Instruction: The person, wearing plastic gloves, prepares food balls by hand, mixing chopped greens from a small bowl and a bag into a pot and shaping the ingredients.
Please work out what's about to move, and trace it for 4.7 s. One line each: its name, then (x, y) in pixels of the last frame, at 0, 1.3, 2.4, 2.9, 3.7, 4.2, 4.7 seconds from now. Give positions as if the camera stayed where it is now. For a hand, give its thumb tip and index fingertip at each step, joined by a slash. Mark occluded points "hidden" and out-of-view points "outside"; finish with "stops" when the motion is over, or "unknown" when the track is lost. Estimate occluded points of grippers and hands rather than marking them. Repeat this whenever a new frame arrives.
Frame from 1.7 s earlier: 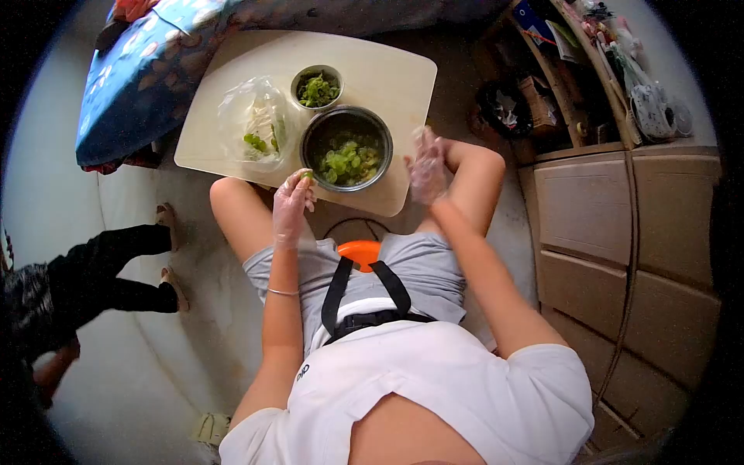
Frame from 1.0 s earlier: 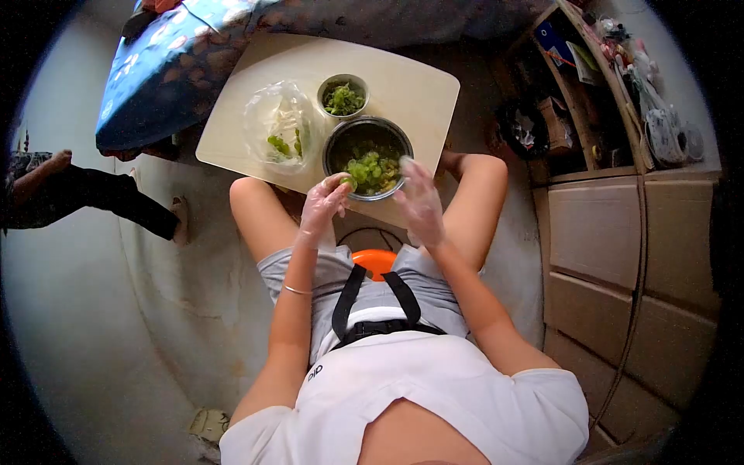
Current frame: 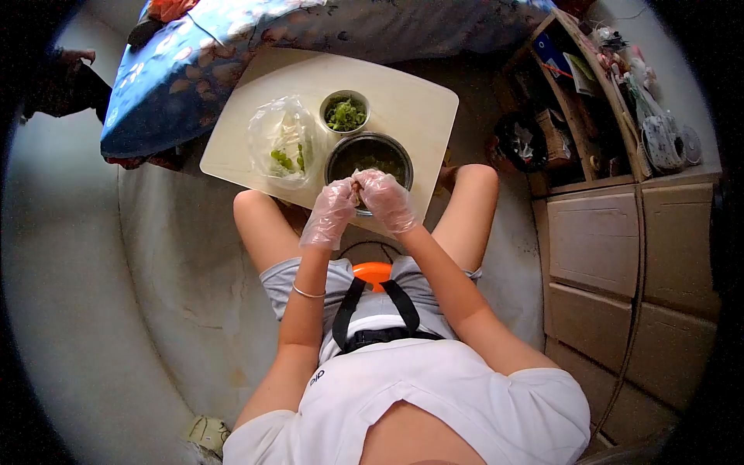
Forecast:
green grape: (355, 180) (356, 181) (371, 185) (375, 183) (365, 186) stops
left hand: (356, 188)/(355, 190) (349, 180)/(355, 177) (343, 103)/(337, 96) (334, 114)/(336, 114) (359, 186)/(360, 185) stops
right hand: (360, 191)/(358, 180) (362, 187)/(358, 174) (374, 189)/(370, 178) (377, 188)/(374, 177) (369, 193)/(368, 182) stops

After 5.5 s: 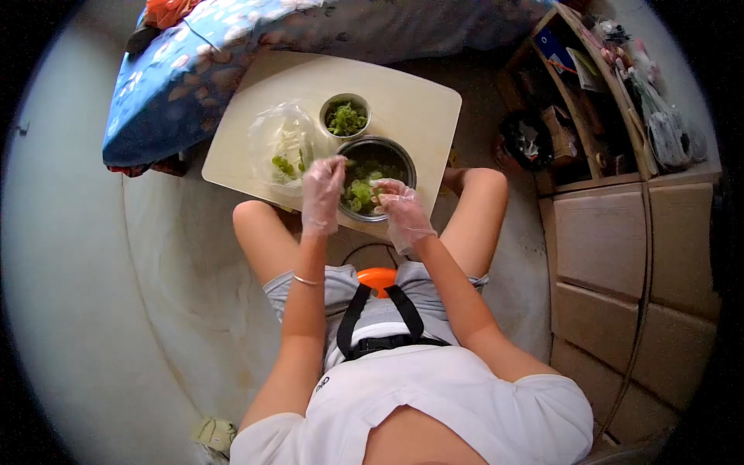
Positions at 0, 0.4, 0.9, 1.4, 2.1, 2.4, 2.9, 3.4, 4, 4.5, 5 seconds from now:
left hand: (342, 165)/(341, 163) (342, 106)/(342, 106) (365, 177)/(363, 173) (367, 194)/(368, 186) (369, 197)/(366, 193) (367, 197)/(367, 189) (361, 189)/(363, 185) (356, 184)/(355, 182) (355, 185)/(357, 180) (361, 190)/(364, 181) (366, 196)/(366, 188)

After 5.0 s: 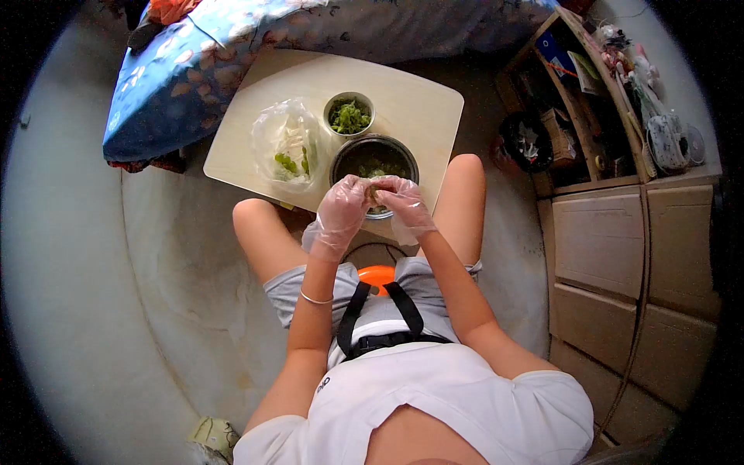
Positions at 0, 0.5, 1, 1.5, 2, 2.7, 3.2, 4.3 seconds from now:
green grape: (372, 191) (374, 188) (370, 188) (366, 189) (385, 194) (390, 205) stops
green grape skin: hidden hidden hidden hidden (357, 189) (341, 105) (331, 104) (335, 103)
left hand: (369, 193)/(370, 186) (365, 187)/(369, 186) (366, 188)/(367, 186) (361, 189)/(364, 185) (346, 183)/(351, 179) (345, 100)/(339, 101) (334, 109)/(335, 102) (335, 109)/(335, 100)
right hand: (377, 194)/(371, 184) (386, 186)/(375, 178) (373, 191)/(368, 183) (372, 191)/(367, 183) (396, 173)/(376, 176) (396, 195)/(382, 190) (395, 196)/(380, 193) (392, 200)/(382, 191)

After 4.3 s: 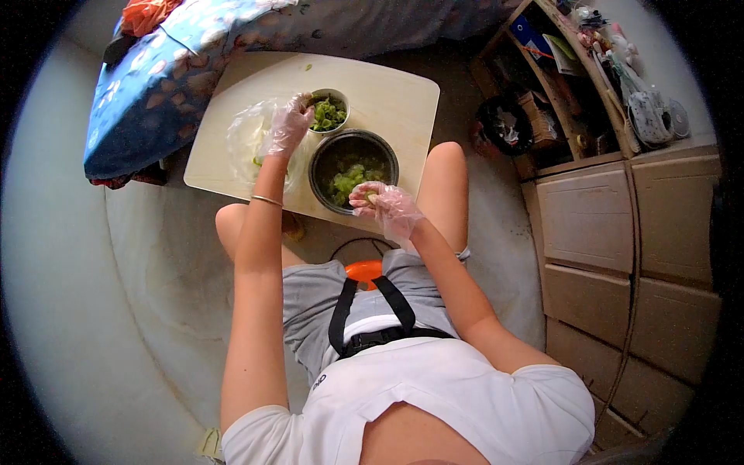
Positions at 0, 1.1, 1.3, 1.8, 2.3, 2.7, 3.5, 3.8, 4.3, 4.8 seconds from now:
green grape: (372, 198) (350, 190) (351, 189) (352, 194) (354, 199) (353, 199) (348, 198) (347, 197) (347, 204) (349, 197)
left hand: (310, 108)/(309, 98) (352, 197)/(349, 188) (354, 196)/(349, 187) (348, 197)/(348, 190) (346, 196)/(351, 193) (344, 196)/(350, 196) (334, 196)/(344, 194) stops
right hand: (372, 194)/(362, 186) (356, 198)/(346, 194) (357, 196)/(347, 193) (359, 198)/(352, 196) (364, 198)/(355, 193) (361, 199)/(357, 191) (357, 199)/(348, 192) (353, 199)/(350, 190) (356, 203)/(349, 194) (356, 197)/(352, 193)

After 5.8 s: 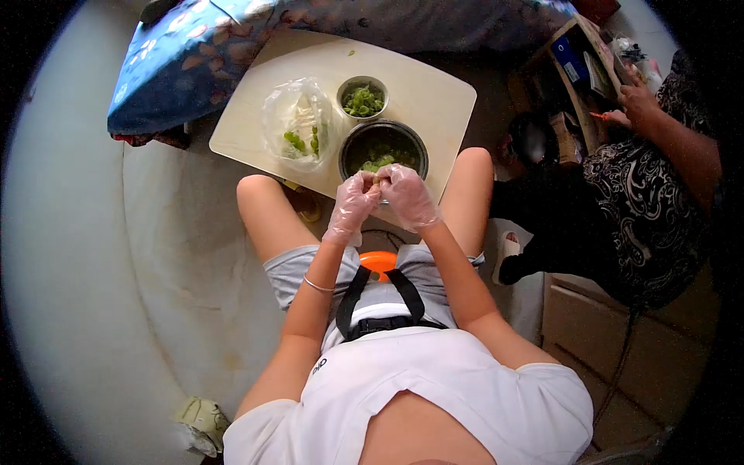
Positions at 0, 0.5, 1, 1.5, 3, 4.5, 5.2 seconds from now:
green grape: (375, 183) (377, 173) (370, 152) (379, 173) (381, 162) hidden hidden
left hand: (379, 180)/(380, 184) (374, 173)/(378, 168) (362, 162)/(366, 142) (381, 175)/(380, 169) (371, 168)/(382, 154) (301, 143)/(303, 141) (296, 134)/(292, 134)
right hand: (375, 188)/(382, 178) (395, 174)/(387, 168) (417, 160)/(409, 154) (412, 163)/(406, 154) (403, 163)/(393, 157) (402, 165)/(399, 172) (396, 156)/(389, 163)

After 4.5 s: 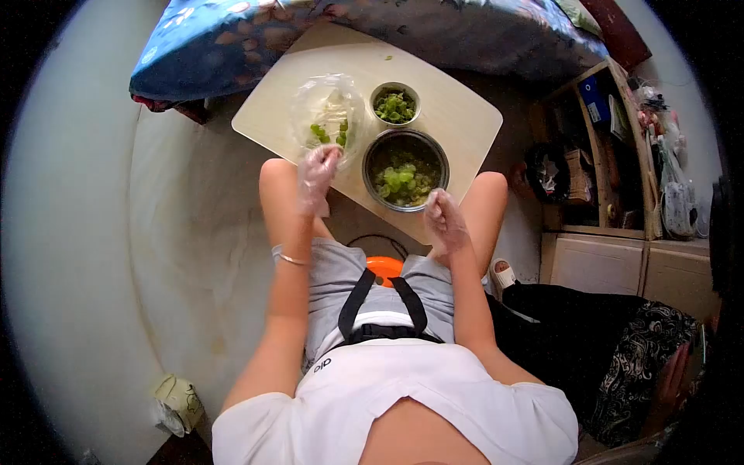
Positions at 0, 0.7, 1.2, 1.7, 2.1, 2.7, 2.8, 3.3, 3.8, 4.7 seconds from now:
green grape: hidden hidden (339, 153) (390, 172) (394, 172) (392, 172) (404, 177) (408, 188) (414, 182) (401, 187)
left hand: (338, 153)/(340, 151) (334, 137)/(330, 136) (333, 155)/(339, 148) (393, 176)/(395, 160) (391, 172)/(397, 161) (383, 157)/(387, 153) (380, 132)/(383, 127) (394, 100)/(395, 92) (382, 107)/(382, 104) (397, 188)/(397, 186)
right hand: (438, 198)/(433, 205) (433, 185)/(424, 191) (428, 178)/(419, 182) (394, 173)/(388, 166) (401, 176)/(397, 162) (400, 182)/(394, 167) (406, 182)/(401, 169) (410, 191)/(406, 177) (411, 186)/(409, 171) (405, 191)/(405, 181)

